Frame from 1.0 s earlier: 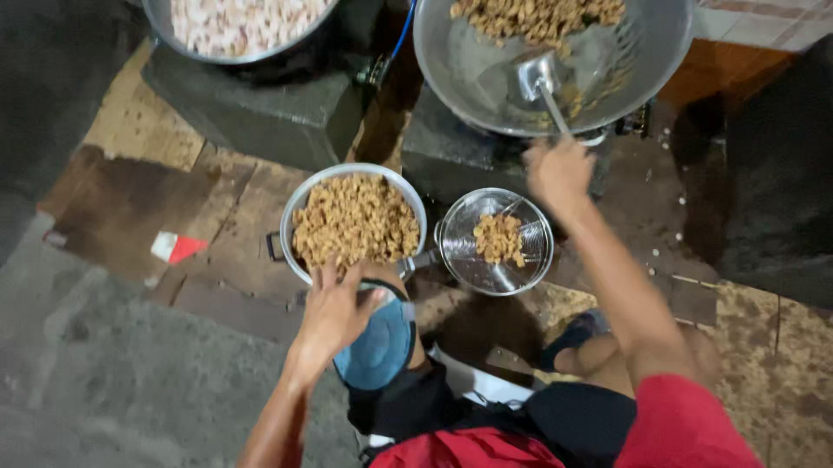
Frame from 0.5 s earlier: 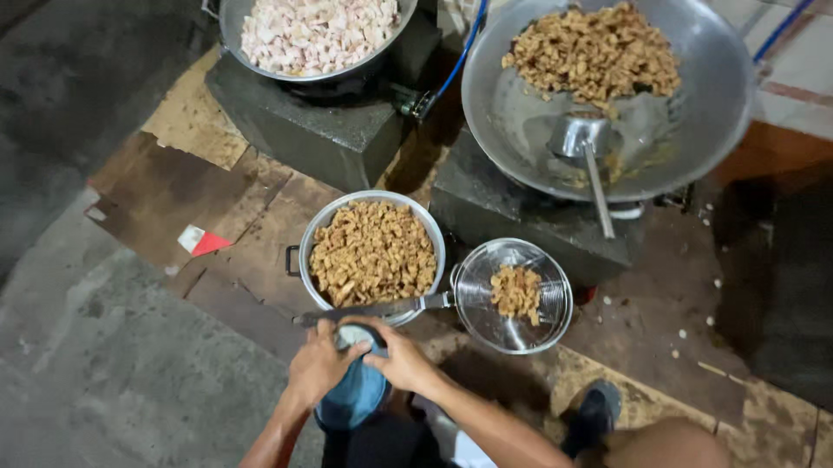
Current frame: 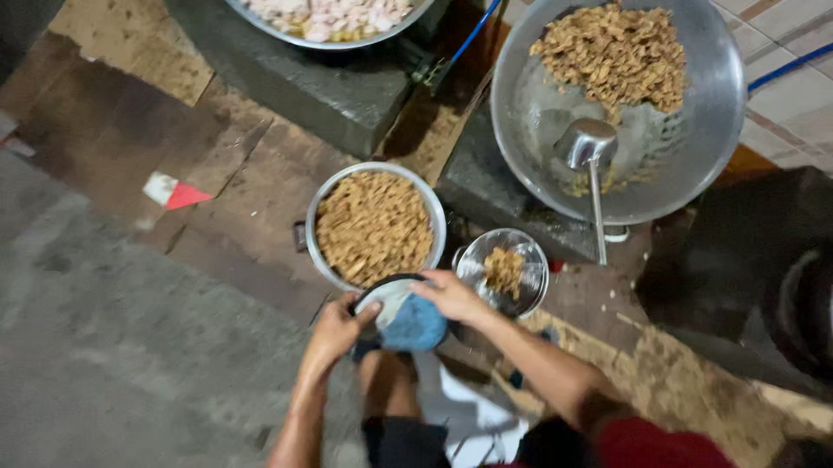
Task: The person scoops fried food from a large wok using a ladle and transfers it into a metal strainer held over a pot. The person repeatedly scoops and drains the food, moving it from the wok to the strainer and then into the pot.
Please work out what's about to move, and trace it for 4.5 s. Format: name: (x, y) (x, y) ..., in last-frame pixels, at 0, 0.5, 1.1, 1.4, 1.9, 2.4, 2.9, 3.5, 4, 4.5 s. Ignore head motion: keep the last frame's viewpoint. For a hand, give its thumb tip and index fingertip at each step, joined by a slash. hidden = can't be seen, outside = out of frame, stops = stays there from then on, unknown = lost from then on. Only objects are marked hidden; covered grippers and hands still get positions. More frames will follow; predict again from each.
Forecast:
round blue and grey pot holder: (401, 316) (397, 332) (396, 323) (409, 323) (425, 330) (477, 378) (526, 460) outside stops
metal mesh strainer with handle: (502, 273) (502, 273) (502, 273) (502, 273) (502, 273) (502, 273) (549, 260) (567, 286) (539, 285) (539, 285)
left hand: (377, 310)/(372, 308) (355, 286)/(345, 289) (352, 291)/(344, 300) (354, 290)/(354, 295) (368, 278)/(368, 275) (383, 225)/(373, 252) (434, 274)/(426, 270) (453, 344)/(449, 352) (420, 280)/(417, 284) (333, 269)/(331, 271)
right hand: (413, 292)/(409, 286) (417, 294)/(412, 276) (421, 288)/(420, 282) (435, 297)/(443, 282) (464, 330)/(468, 313) (505, 390)/(518, 388) (508, 396)/(526, 396) (483, 300)/(506, 298) (453, 291)/(465, 292) (449, 260)/(466, 253)

